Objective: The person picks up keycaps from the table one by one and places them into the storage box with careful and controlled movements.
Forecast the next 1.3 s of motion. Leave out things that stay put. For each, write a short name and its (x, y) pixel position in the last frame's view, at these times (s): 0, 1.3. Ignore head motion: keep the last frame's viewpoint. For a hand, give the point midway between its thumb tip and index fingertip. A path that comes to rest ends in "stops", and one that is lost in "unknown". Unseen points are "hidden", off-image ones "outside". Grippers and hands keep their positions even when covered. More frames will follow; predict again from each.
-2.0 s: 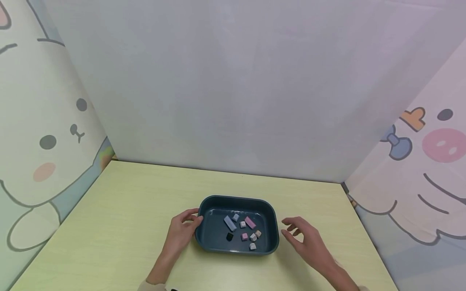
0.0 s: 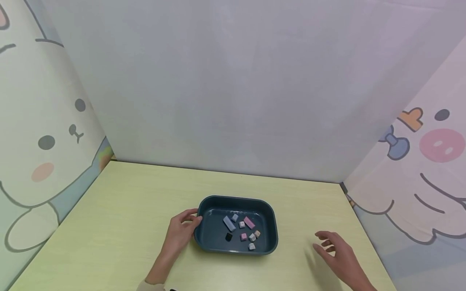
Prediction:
right hand: (318, 244) (332, 260)

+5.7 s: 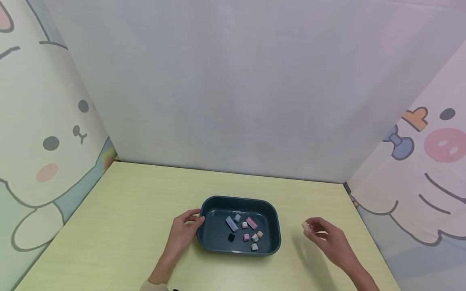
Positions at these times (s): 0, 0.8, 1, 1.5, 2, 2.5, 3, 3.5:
long beige keycap: (307, 228) (293, 220) (288, 218) (278, 216) (269, 214) (262, 214) (257, 216) (252, 216)
right hand: (307, 230) (292, 224) (288, 222) (278, 219) (269, 217) (262, 219) (255, 220) (250, 221)

